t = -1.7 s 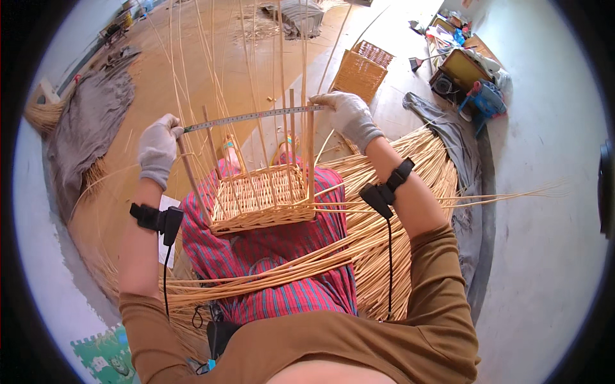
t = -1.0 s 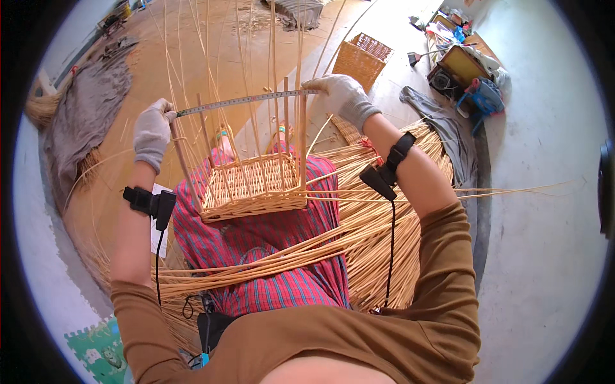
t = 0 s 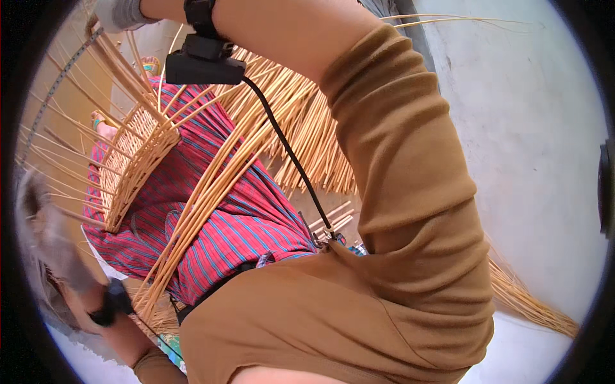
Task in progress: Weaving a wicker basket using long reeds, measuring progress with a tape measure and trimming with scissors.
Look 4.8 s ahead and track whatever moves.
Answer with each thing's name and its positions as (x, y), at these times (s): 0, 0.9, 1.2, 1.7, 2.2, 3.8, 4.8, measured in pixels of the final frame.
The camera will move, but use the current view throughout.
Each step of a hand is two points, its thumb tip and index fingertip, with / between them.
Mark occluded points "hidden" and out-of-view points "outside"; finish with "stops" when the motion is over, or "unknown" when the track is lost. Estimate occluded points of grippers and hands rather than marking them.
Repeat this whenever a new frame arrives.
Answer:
tape measure: (58, 82) (51, 81) (48, 81) (99, 64) (288, 278) (298, 292) (38, 138)
left hand: (42, 195)/(31, 174) (325, 221)/(336, 214) (325, 219)/(329, 215) (329, 268)/(340, 261) (331, 272)/(335, 262) (343, 277)/(350, 266) unknown
right hand: (99, 32)/(90, 33) (105, 34)/(105, 32) (98, 39)/(97, 34) (142, 84)/(155, 73) (366, 283)/(366, 269) (361, 261)/(363, 246) (46, 121)/(57, 103)

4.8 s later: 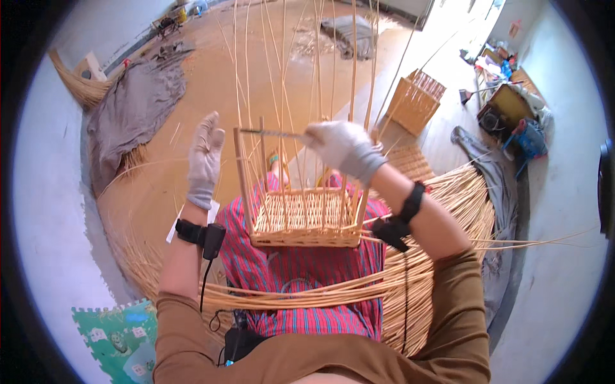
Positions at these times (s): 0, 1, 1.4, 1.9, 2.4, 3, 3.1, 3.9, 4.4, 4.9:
tape measure: (283, 134) (354, 338) outside outside outside outside outside (321, 243) (309, 188) (313, 128)
left hand: (217, 132)/(215, 119) (383, 382)/(383, 379) outside outside outside outside outside (285, 221)/(285, 208) (262, 171)/(265, 168) (238, 127)/(238, 122)
right hand: (305, 140)/(315, 138) (443, 288)/(445, 292) outside outside outside outside outside (336, 253)/(345, 256) (346, 210)/(347, 209) (379, 129)/(381, 129)

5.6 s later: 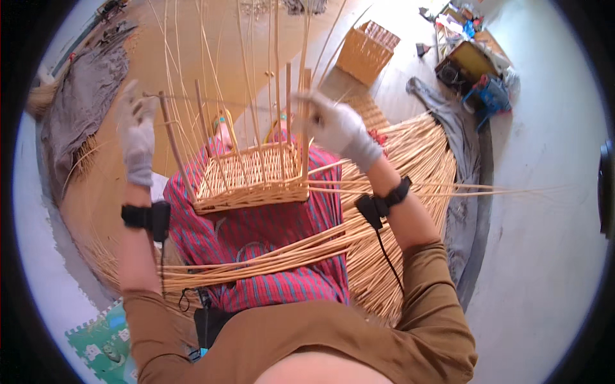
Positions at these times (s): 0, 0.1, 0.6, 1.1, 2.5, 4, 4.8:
unfinished wicker basket: (252, 175) (252, 175) (244, 176) (243, 174) (235, 167) (239, 173) (251, 172)
tape measure: (269, 110) (282, 188) (291, 266) stops
long weaving reed: hidden hidden hidden hidden hidden (311, 204) (211, 330)
long weaving reed: (432, 185) (432, 185) (432, 185) (437, 142) (330, 65) hidden hidden
left hand: (152, 103)/(141, 91) (153, 129)/(137, 116) (293, 191)/(299, 160) (297, 189)/(296, 158) (322, 107)/(325, 99) (187, 204)/(186, 196) (192, 207)/(191, 187)
right hand: (300, 131)/(298, 113) (288, 201)/(284, 182) (335, 162)/(344, 150) (320, 203)/(329, 200) (299, 167)/(306, 164) (262, 208)/(250, 204) (174, 290)/(175, 281)

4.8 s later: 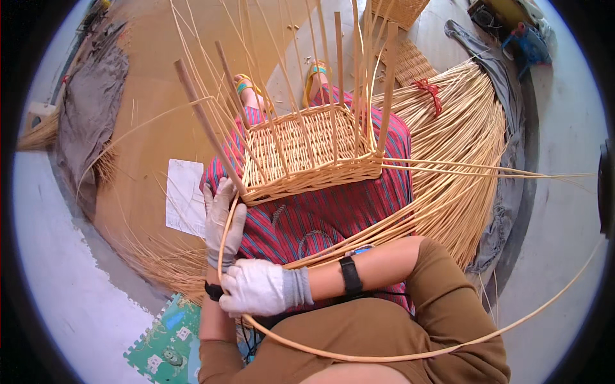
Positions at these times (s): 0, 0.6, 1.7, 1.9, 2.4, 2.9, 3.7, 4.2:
unfinished wicker basket: (306, 149) (305, 150) (298, 152) (296, 152) (291, 159) (289, 162) (297, 155) (303, 145)
long weaving reed: (288, 343) (319, 337) (424, 177) (416, 215) (161, 88) (293, 59) (509, 101) (507, 72)
left hand: (240, 204)/(234, 180) (216, 164)/(245, 183) (277, 185)/(259, 177) (277, 184)/(260, 179) (279, 177)/(263, 179) (277, 176)/(264, 179) (241, 170)/(240, 173) (298, 166)/(299, 169)
right hand: (239, 309)/(238, 298) (269, 299)/(265, 293) (326, 176)/(337, 181) (309, 195)/(306, 188) (233, 139)/(198, 109) (220, 135)/(205, 74) (371, 150)/(375, 147) (354, 142)/(360, 135)

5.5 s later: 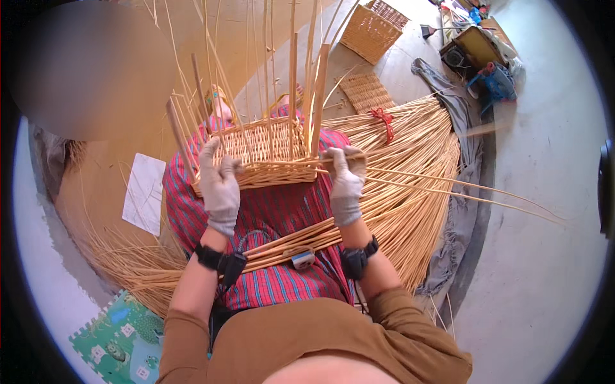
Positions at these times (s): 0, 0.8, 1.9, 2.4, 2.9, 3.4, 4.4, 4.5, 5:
unfinished wicker basket: (261, 152) (248, 154) (244, 156) (251, 151) (248, 154) (250, 153) (229, 154) (229, 154) (247, 152)
long weaving reed: (404, 146) (308, 84) (328, 152) (441, 127) stops
thin curved reed: hidden hidden hidden hidden hidden (176, 96) (158, 149) (126, 153) (137, 199)
left hand: (237, 152)/(228, 138) (279, 151)/(279, 156) (286, 145)/(274, 147) (247, 164)/(254, 142) (255, 176)/(252, 152) (165, 93)/(165, 82) (199, 156)/(206, 147) (164, 159)/(166, 152) (161, 209)/(160, 200)
right hand: (332, 150)/(334, 148) (290, 120)/(292, 87) (321, 139)/(307, 153) (266, 169)/(265, 139) (275, 177)/(272, 148) (268, 186)/(270, 147) (213, 93)/(209, 92) (240, 115)/(235, 101) (271, 183)/(265, 152)

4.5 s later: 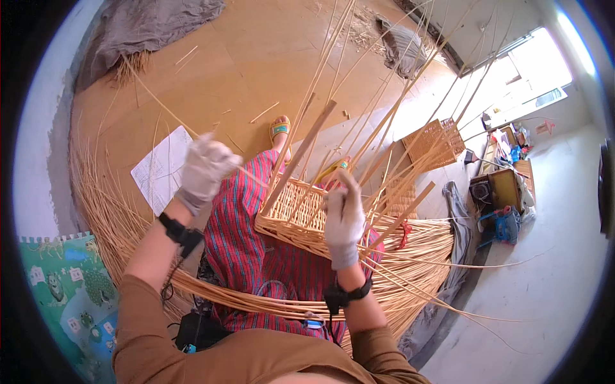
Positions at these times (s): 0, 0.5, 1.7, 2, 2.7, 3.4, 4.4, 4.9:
unfinished wicker basket: (303, 214) (308, 214) (321, 244) (314, 234) (310, 221) (310, 223) (316, 228) (314, 228)
thin curved reed: (187, 130) (163, 171) hidden hidden hidden hidden hidden hidden
long straight reed: hidden hidden hidden hidden hidden (305, 306) (439, 297) (438, 298)
left hand: (228, 170)/(233, 165) (185, 202)/(186, 192) (293, 263)/(303, 239) (249, 199)/(252, 180) (245, 183)/(257, 204) (254, 191)/(262, 189) (315, 260)/(328, 241) (336, 255)/(337, 228)
right hand: (335, 192)/(337, 176) (313, 251)/(325, 225) (337, 267)/(360, 252) (331, 261)/(361, 238) (316, 264)/(339, 250) (290, 312)/(293, 302) (415, 281)/(417, 279) (388, 275)/(392, 275)

